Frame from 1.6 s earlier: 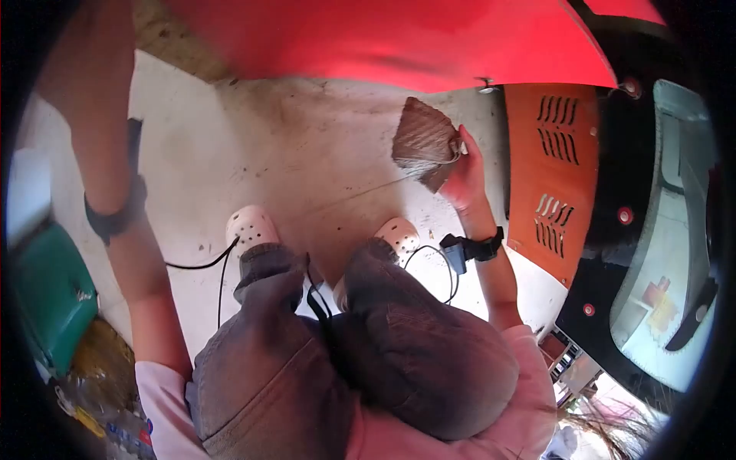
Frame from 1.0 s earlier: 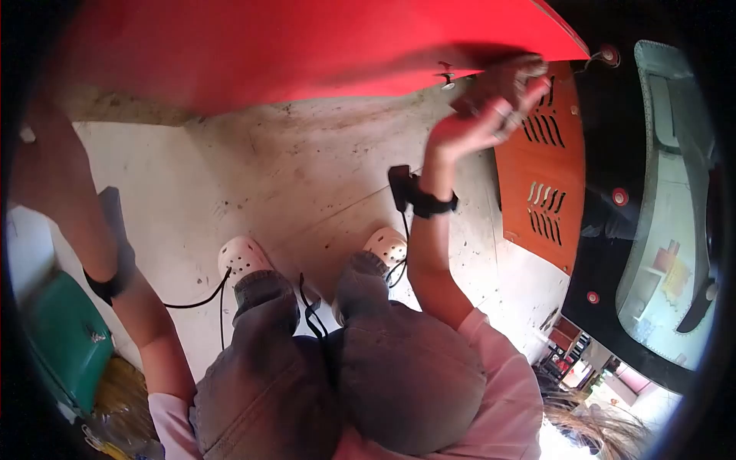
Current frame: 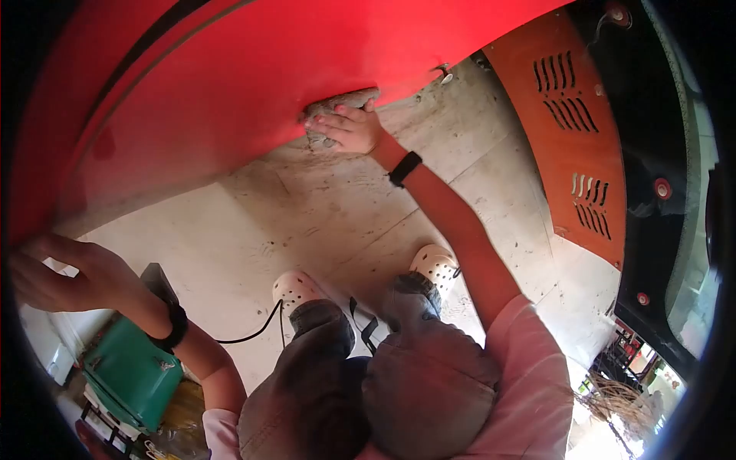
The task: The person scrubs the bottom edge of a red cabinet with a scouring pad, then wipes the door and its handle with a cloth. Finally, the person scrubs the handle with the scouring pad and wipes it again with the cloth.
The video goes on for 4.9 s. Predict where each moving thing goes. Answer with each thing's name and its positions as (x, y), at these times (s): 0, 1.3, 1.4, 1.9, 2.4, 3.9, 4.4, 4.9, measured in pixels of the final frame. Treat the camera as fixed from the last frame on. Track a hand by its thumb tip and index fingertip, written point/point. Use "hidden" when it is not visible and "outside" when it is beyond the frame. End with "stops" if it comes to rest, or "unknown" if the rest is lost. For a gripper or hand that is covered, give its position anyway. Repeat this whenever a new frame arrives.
gray-brown frayed cleaning cloth: (336, 113) (524, 137) (545, 131) (480, 70) (438, 67) (458, 83) (496, 122) (490, 125)
red cabinet door with metal knob: (259, 78) (259, 78) (259, 78) (259, 78) (291, 55) (287, 63) stops
right hand: (324, 133)/(306, 123) (538, 151)/(545, 136) (557, 150)/(579, 134) (445, 80)/(504, 58) (396, 82)/(456, 56) (456, 105)/(438, 93) (503, 132)/(510, 114) (489, 127)/(495, 113)

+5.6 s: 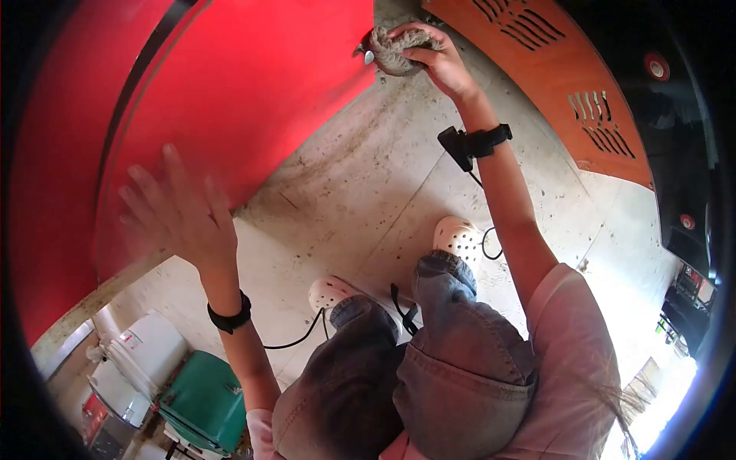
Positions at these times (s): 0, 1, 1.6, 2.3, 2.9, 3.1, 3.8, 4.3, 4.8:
gray-brown frayed cleaning cloth: (397, 51) (341, 104) (275, 173) (346, 193) (344, 188) (334, 195) (301, 200) (326, 181) (342, 194)
red cabinet door with metal knob: (230, 106) (232, 99) (228, 106) (208, 160) stops
left hand: (204, 173)/(170, 147) (211, 159)/(167, 142) (214, 158)/(172, 140) (299, 201)/(290, 166) (320, 196)/(326, 179) (305, 196)/(325, 180) (264, 189)/(299, 160) (304, 195)/(314, 177) (335, 214)/(320, 182)
right hand: (404, 54)/(392, 37) (334, 112)/(334, 97) (278, 186)/(265, 175) (365, 187)/(345, 162) (369, 177)/(353, 156) (352, 207)/(327, 194) (345, 263)/(328, 255) (353, 156)/(348, 167) (358, 180)/(349, 163)

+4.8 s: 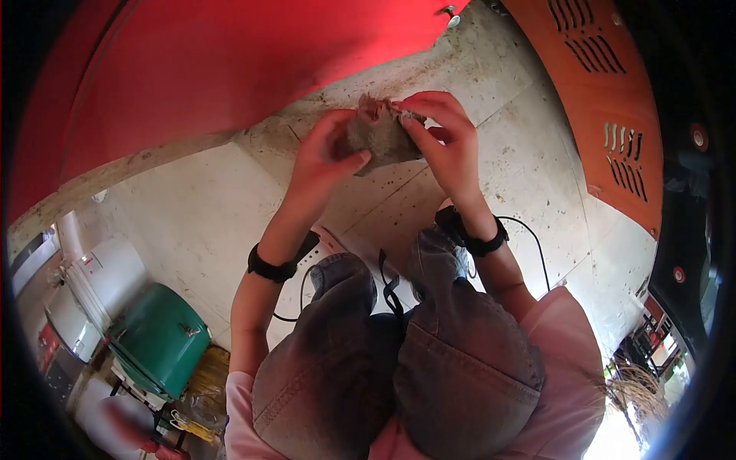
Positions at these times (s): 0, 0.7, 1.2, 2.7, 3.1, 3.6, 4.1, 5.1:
gray-brown frayed cleaning cloth: (383, 135) (382, 142) (372, 126) (372, 121) (411, 107) (438, 45) (414, 43) (424, 35)
red cabinet door with metal knob: (244, 48) (244, 48) (244, 48) (244, 48) (244, 48) outside outside outside
left hand: (367, 154)/(358, 116) (356, 162)/(355, 124) (333, 118)/(327, 105) (330, 110)/(368, 95) (301, 117)/(281, 84) (271, 70)/(231, 29) unknown
right hand: (406, 124)/(403, 102) (439, 144)/(431, 124) (432, 108)/(436, 104) (390, 110)/(406, 93) (423, 96)/(406, 86) (413, 42)/(416, 36) (410, 48)/(437, 31) (425, 40)/(446, 20)

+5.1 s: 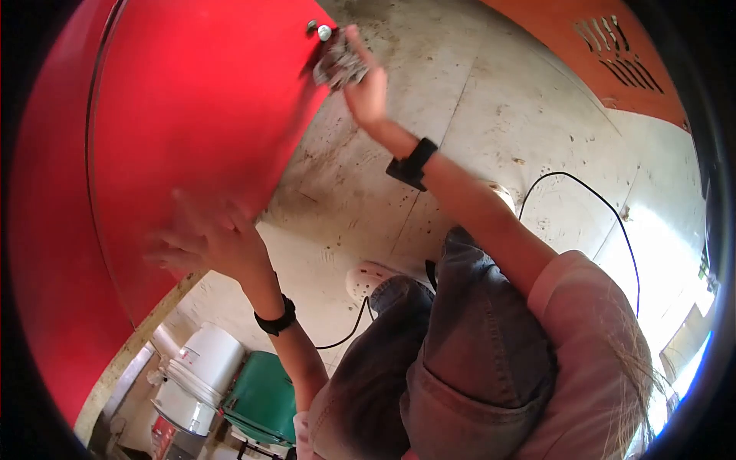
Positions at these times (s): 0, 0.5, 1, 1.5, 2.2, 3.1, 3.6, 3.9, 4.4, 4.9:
gray-brown frayed cleaning cloth: (338, 62) (290, 155) (317, 102) (262, 189) (193, 207) (211, 239) (295, 158) (309, 133) (282, 185) (318, 128)
red cabinet door with metal knob: (201, 115) (202, 146) (203, 177) (217, 157) (204, 160) (197, 174) (197, 174) (197, 174) (197, 174) (226, 167)
left hand: (222, 194)/(178, 186) (211, 211)/(188, 190) (204, 253)/(172, 252) (236, 247)/(208, 239) (237, 255)/(208, 244) (236, 292)/(215, 295) (238, 287)/(219, 287) (239, 278)/(219, 279) (243, 276)/(221, 276) (251, 236)/(222, 225)
right hand: (343, 66)/(346, 35) (287, 167)/(283, 163) (322, 102)/(309, 93) (281, 197)/(253, 201) (210, 217)/(181, 214) (229, 242)/(211, 249) (303, 147)/(283, 157) (326, 130)/(304, 140) (295, 184)/(279, 188) (336, 127)/(316, 135)

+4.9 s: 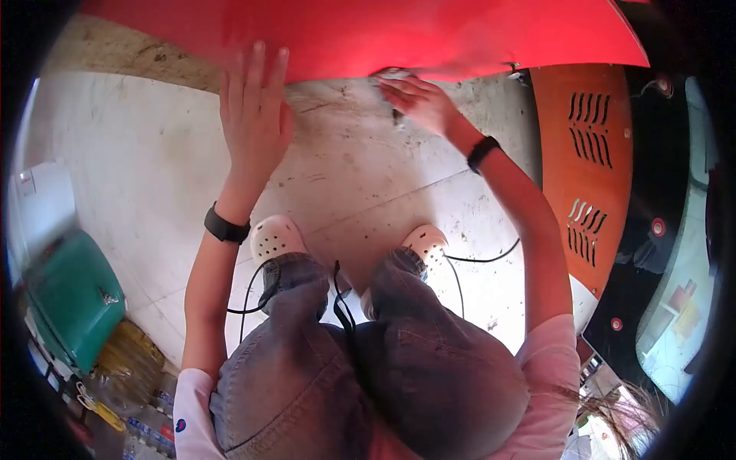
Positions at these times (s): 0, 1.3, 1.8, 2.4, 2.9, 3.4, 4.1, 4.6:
gray-brown frayed cleaning cloth: (394, 87) (342, 77) (412, 92) (304, 91) (435, 90) (302, 80) (422, 61) (447, 80)
red cabinet door with metal knob: (391, 29) (350, 28) (345, 10) (365, 8) outside outside outside outside
left hand: (274, 96)/(285, 52) (288, 96)/(297, 48) (290, 95)/(297, 46) (299, 93)/(304, 46) (288, 95)/(294, 45) stops
right hand: (406, 102)/(386, 89) (330, 82)/(350, 69) (411, 87)/(415, 87) (292, 88)/(303, 81) (433, 81)/(432, 77) (291, 98)/(296, 74) (404, 76)/(440, 54) (442, 87)/(469, 69)

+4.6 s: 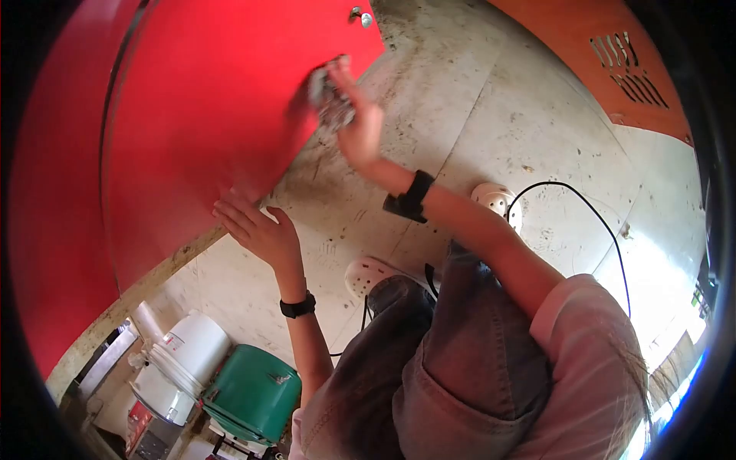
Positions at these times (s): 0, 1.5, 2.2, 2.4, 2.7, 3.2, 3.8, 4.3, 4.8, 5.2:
gray-brown frayed cleaning cloth: (330, 94) (330, 100) (387, 25) (390, 16) (380, 15) (427, 69) (395, 14) (392, 5) (386, 19) (396, 31)
red cabinet door with metal knob: (219, 103) (229, 94) (229, 84) (229, 84) (236, 81) (251, 54) (247, 43) (243, 46) (242, 43) (244, 51)
left hand: (265, 209)/(230, 188) (265, 210)/(230, 190) (260, 243)/(240, 196) (300, 188)/(285, 129) (357, 38)/(362, 45) (372, 38)/(366, 37) (373, 30)/(371, 33) stops
right hand: (336, 100)/(333, 66) (337, 104)/(332, 72) (376, 28)/(381, 16) (364, 23)/(391, 7) (357, 29)/(384, 6) (417, 57)/(413, 50) (387, 28)/(400, 4) (392, 15)/outside (393, 26)/(394, 6) (397, 33)/(404, 19)

